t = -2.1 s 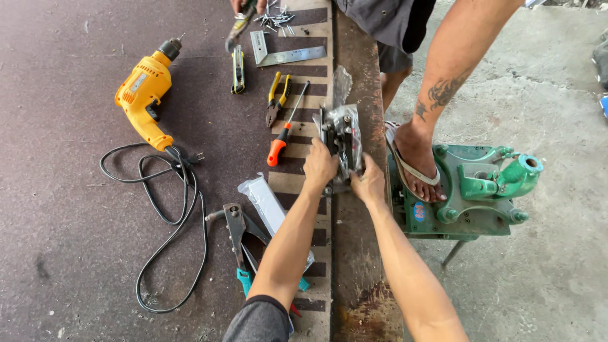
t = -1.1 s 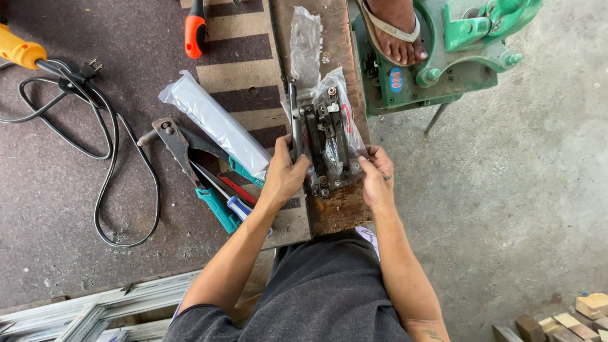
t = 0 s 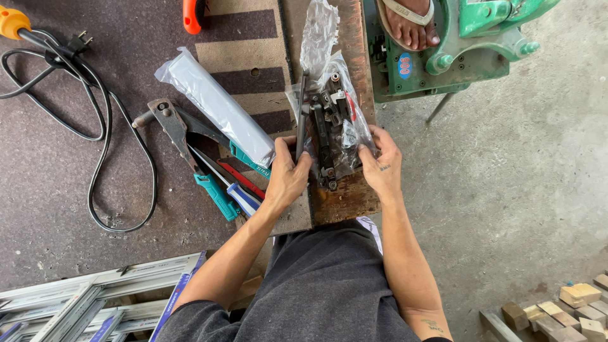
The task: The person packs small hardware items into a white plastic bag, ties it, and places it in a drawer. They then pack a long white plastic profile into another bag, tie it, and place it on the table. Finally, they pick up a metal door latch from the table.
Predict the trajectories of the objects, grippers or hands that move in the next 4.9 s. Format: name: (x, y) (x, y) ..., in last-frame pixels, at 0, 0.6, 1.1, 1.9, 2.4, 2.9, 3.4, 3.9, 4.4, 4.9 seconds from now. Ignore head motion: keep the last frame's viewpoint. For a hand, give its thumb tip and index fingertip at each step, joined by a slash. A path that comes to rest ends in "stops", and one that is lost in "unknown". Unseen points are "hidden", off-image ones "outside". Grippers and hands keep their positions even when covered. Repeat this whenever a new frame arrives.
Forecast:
metal hinges in clear plastic wrapping: (330, 125) (329, 125) (331, 125) (325, 118) (331, 123) (339, 126) (337, 124) (330, 121) (306, 154) (407, 168)
left hand: (306, 151)/(297, 144) (308, 154)/(300, 147) (310, 155)/(302, 148) (329, 154)/(308, 132) (328, 154)/(327, 139) (324, 142)/(326, 145) (301, 117)/(329, 100) (275, 117)/(295, 87) (274, 150)/(285, 131) (391, 166)/(401, 143)
right hand: (363, 146)/(368, 126) (365, 145)/(367, 126) (365, 142)/(365, 127) (324, 139)/(346, 106) (332, 137)/(344, 109) (335, 132)/(333, 105) (345, 131)/(336, 95) (367, 73)/(336, 77) (409, 129)/(399, 134) (490, 178)/(484, 179)

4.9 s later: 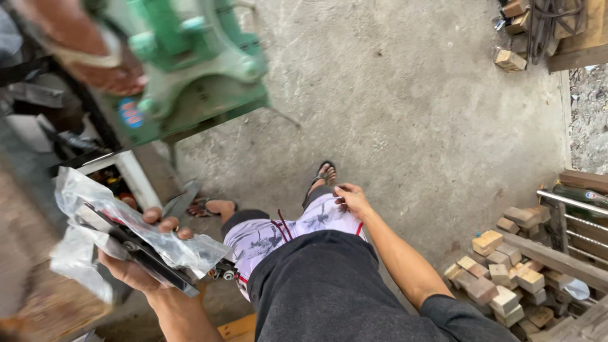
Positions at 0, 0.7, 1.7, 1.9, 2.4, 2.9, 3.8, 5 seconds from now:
metal hinges in clear plastic wrapping: (143, 242) (372, 81) (370, 38) (386, 44) (382, 104) (279, 255) outside outside
left hand: (100, 254)/(128, 214) (360, 70)/(368, 65) (355, 28)/(363, 27) (369, 36)/(378, 31) (347, 100)/(356, 80) (250, 287)/(247, 250) outside outside
right hand: (333, 185)/(331, 187) (390, 113)/(390, 111) (383, 21)/(386, 19) (420, 6)/outside (378, 51)/(369, 53) (204, 129)/(199, 132) outside outside

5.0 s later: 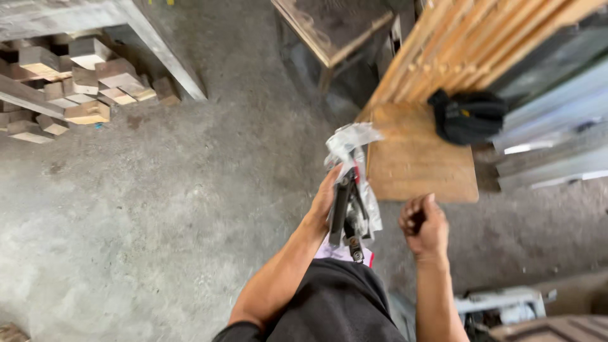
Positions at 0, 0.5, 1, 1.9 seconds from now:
metal hinges in clear plastic wrapping: (350, 199) (240, 62) outside outside
left hand: (342, 163)/(362, 170) (216, 37)/(242, 39) outside outside
right hand: (429, 192)/(415, 206) (348, 101)/(350, 115) outside/(292, 14) outside

